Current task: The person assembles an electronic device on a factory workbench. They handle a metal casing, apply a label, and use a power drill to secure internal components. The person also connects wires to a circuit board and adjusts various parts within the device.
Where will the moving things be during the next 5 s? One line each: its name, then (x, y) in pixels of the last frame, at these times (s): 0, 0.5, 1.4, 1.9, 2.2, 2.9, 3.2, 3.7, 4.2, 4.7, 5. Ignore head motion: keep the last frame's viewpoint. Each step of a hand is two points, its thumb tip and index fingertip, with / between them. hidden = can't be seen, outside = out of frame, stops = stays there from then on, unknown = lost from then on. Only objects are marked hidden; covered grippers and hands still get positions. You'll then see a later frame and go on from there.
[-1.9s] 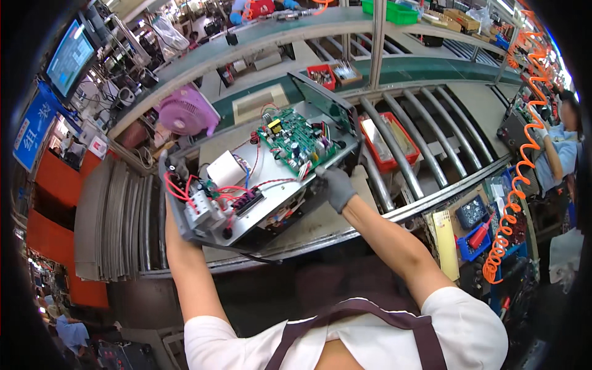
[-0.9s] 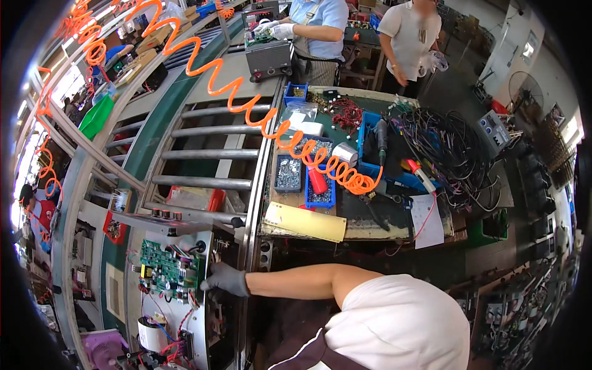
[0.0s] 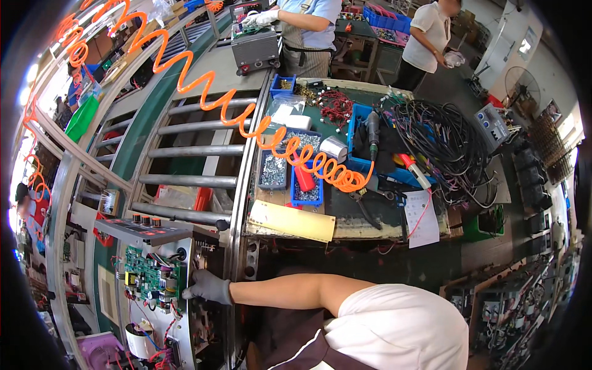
open metal device chassis with green circuit board: (157, 298) (160, 294) (164, 308) stops
left hand: outside/(112, 368) outside outside outside/(125, 368) unknown
right hand: (184, 295)/(184, 289) (186, 293)/(194, 293) outside outside/(126, 368) (132, 362)/(129, 361) (124, 359)/(123, 358) (145, 359)/(142, 354) (140, 351)/(138, 348) (120, 347)/(120, 344) (121, 353)/(119, 351) (116, 348)/(103, 348)

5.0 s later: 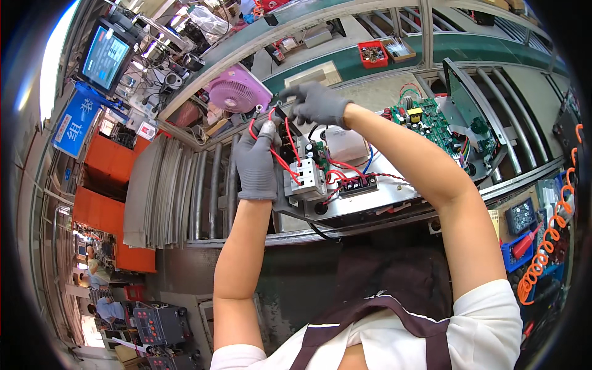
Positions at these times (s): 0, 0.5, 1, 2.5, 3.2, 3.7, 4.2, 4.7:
red wires with ring terminals: (279, 157) (287, 158) (292, 155) (307, 159) (307, 159) (315, 158) (312, 158) (302, 148)
left hand: (268, 124)/(275, 120) (244, 121)/(258, 120) (248, 124)/(250, 120) (294, 127)/(288, 120) (280, 132)/(278, 126) (274, 133)/(273, 126) (269, 137)/(268, 122) (250, 135)/(263, 140)
right hand: (293, 114)/(277, 98) (300, 124)/(298, 119) (289, 127)/(287, 124) (293, 125)/(280, 122) (284, 123)/(277, 121) (284, 123)/(275, 123) (278, 134)/(275, 125) (277, 143)/(277, 129)

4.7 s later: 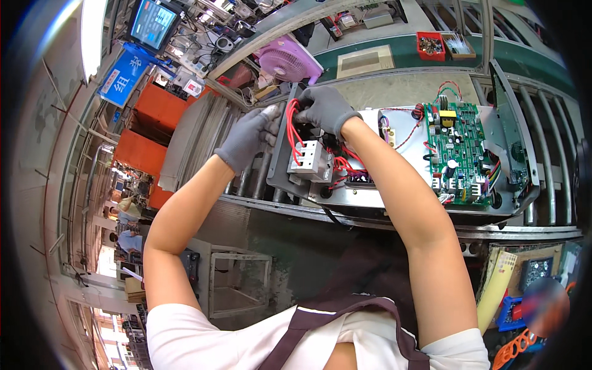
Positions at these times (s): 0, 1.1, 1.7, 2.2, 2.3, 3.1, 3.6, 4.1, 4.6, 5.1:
red wires with ring terminals: (292, 129) (287, 132) (286, 142) (295, 140) stops
red glue bottle: (527, 307) (527, 307) (527, 307) (527, 307) (527, 307) (528, 308) (537, 295) (554, 294) (552, 300) (552, 300)
left hand: (269, 108)/(282, 113) (297, 103)/(298, 114) (295, 125)/(289, 117) (272, 127)/(285, 112) (279, 117)/(286, 108) (496, 308)/(507, 305) (504, 306)/(509, 307) (505, 299)/(509, 302) (505, 300)/(511, 299) (516, 301)/(517, 299)
right hand: (297, 119)/(302, 105) (302, 117)/(308, 113) (298, 120)/(297, 106) (281, 121)/(280, 114) (292, 114)/(293, 109) (537, 293)/(542, 298) (535, 289)/(541, 289) (551, 268)/(554, 266) (528, 259)/(533, 255) (529, 251)/(534, 247)

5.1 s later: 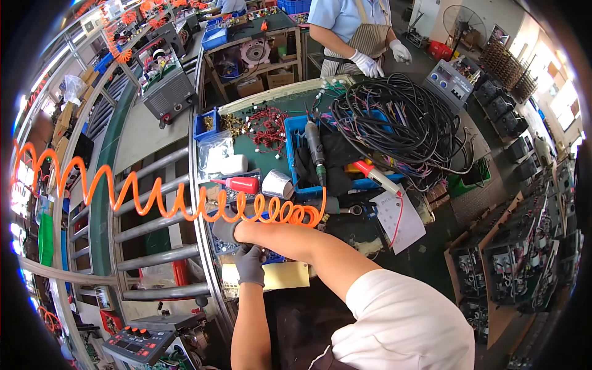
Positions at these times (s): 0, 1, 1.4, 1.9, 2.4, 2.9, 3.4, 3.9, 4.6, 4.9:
left hand: (260, 242)/(258, 241) (269, 360)/(277, 363) outside outside outside outside outside outside outside outside
right hand: (224, 235)/(221, 227) (218, 219)/(218, 220) (189, 350)/(184, 347) outside outside outside outside outside outside outside

